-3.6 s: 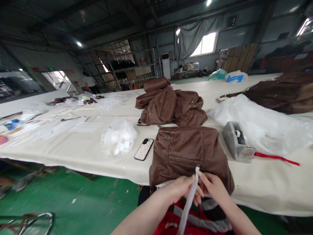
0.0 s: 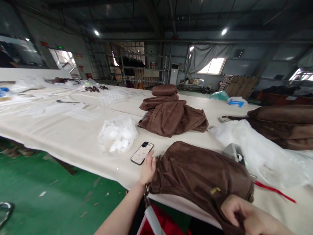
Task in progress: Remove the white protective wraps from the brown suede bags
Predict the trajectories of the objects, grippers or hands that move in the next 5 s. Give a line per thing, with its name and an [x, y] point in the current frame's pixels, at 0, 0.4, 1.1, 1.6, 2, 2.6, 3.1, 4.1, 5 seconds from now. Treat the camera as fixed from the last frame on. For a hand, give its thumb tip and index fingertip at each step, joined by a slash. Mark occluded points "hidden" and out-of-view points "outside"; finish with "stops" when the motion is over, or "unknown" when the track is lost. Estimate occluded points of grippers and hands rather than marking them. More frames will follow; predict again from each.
brown suede bag: [203, 178] [197, 181] [198, 177] [195, 173] stops
small white wrap piece: hidden hidden hidden hidden hidden hidden [170, 184] [196, 186] [199, 186]
left hand: [154, 159]/[155, 152] [159, 171]/[157, 160] [185, 171]/[184, 156] [127, 150]/[124, 146] [111, 152]/[109, 153] [110, 150]/[110, 150] [175, 186]/[178, 197] [197, 186]/[197, 190] [200, 189]/[203, 195]
right hand: outside/[243, 228] outside/[219, 228] unknown

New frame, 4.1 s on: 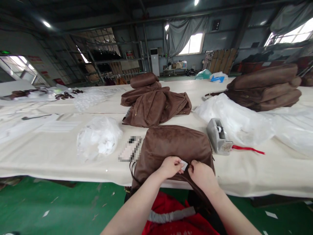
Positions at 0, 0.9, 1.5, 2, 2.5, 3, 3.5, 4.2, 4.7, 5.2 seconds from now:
left hand: [184, 166]/[185, 169] [186, 167]/[190, 171] [183, 165]/[185, 168] [183, 166]/[185, 170] [182, 167]/[184, 171] [182, 165]/[185, 168] [183, 174]/[186, 167] [186, 166]/[184, 169] [185, 167]/[184, 169] [183, 167]/[184, 169]
right hand: [193, 166]/[193, 170] [190, 168]/[189, 172] [195, 168]/[191, 171] [186, 167]/[186, 171] [192, 164]/[187, 170] [185, 165]/[186, 172] [188, 164]/[187, 173] [229, 139]/[226, 139] [226, 139]/[224, 142] [228, 149]/[226, 151]

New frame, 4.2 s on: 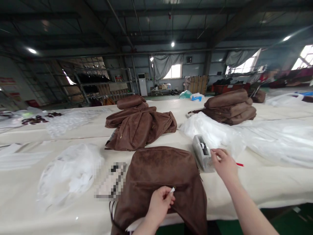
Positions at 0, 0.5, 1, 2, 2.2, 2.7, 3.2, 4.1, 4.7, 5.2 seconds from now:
small white wrap piece: [173, 191] [172, 192] [172, 192] [174, 194] [174, 196] [174, 195] [174, 195] [173, 196] [177, 199] [178, 194]
left hand: [175, 192]/[174, 196] [174, 194]/[173, 197] [172, 195]/[174, 197] [171, 198]/[174, 194] [172, 198]/[177, 198] [171, 200]/[176, 195] [172, 199]/[175, 204] [169, 203]/[174, 201] [178, 189]/[176, 189] [177, 189]/[176, 187]
right hand: [210, 155]/[208, 155] [209, 156]/[209, 158] [212, 166]/[212, 168] [175, 197]/[176, 201] [174, 198]/[174, 202] [175, 195]/[176, 200] [177, 195]/[180, 203] [176, 194]/[179, 205] [176, 198]/[177, 202] [176, 199]/[173, 201]

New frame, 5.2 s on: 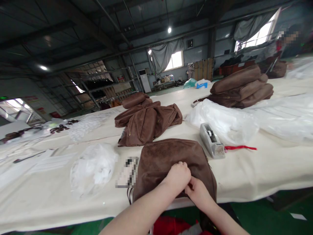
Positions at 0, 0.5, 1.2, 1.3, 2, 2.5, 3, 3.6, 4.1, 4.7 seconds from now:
brown suede bag: [174, 168] [174, 168] [174, 168] [174, 168] [174, 168] [174, 168] [174, 167] [177, 163] [177, 166] [177, 166]
small white wrap piece: [187, 180] [188, 175] [188, 179] [189, 179] hidden hidden hidden hidden [190, 164] [190, 164]
left hand: [186, 175]/[185, 173] [186, 173]/[185, 174] [186, 171]/[185, 170] [186, 171]/[185, 169] [178, 183]/[175, 153] [178, 182]/[175, 154] [163, 179]/[156, 159] [166, 165]/[158, 151] stops
right hand: [186, 184]/[183, 186] [190, 177]/[190, 181] [191, 179]/[193, 185] [191, 179]/[193, 185] [186, 177]/[181, 174] [190, 175]/[187, 177] [194, 176]/[188, 174] [189, 170]/[181, 159] [223, 124]/[223, 125] [234, 125]/[232, 126]

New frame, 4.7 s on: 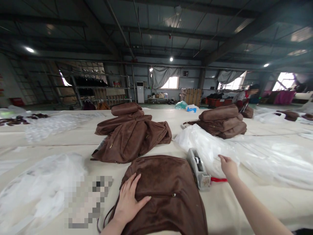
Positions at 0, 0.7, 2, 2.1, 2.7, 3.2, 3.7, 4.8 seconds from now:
left hand: [145, 195]/[140, 176] [123, 233]/outside outside outside outside outside outside outside
right hand: [220, 157]/[218, 157] outside outside outside outside outside outside outside

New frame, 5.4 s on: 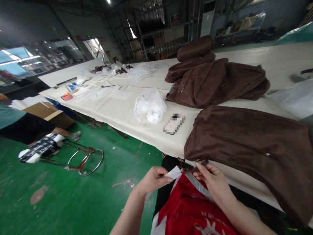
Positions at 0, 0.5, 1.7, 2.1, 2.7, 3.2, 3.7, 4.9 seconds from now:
long white wrap strip: [170, 175] [169, 175] [174, 177] [177, 174] [187, 171] [188, 168] [187, 166] [165, 178]
left hand: [173, 181]/[169, 184] [173, 181]/[169, 182] [176, 177]/[172, 187] [177, 174]/[170, 183] [186, 172]/[184, 180] [187, 166]/[185, 176] [187, 162]/[188, 169] [190, 174]/[194, 167]
right hand: [197, 165]/[196, 167] [197, 166]/[195, 166] [187, 167]/[186, 173] [194, 162]/[195, 169] [196, 163]/[197, 168] [197, 162]/[200, 168] [196, 163]/[197, 168] [197, 162]/[196, 170]

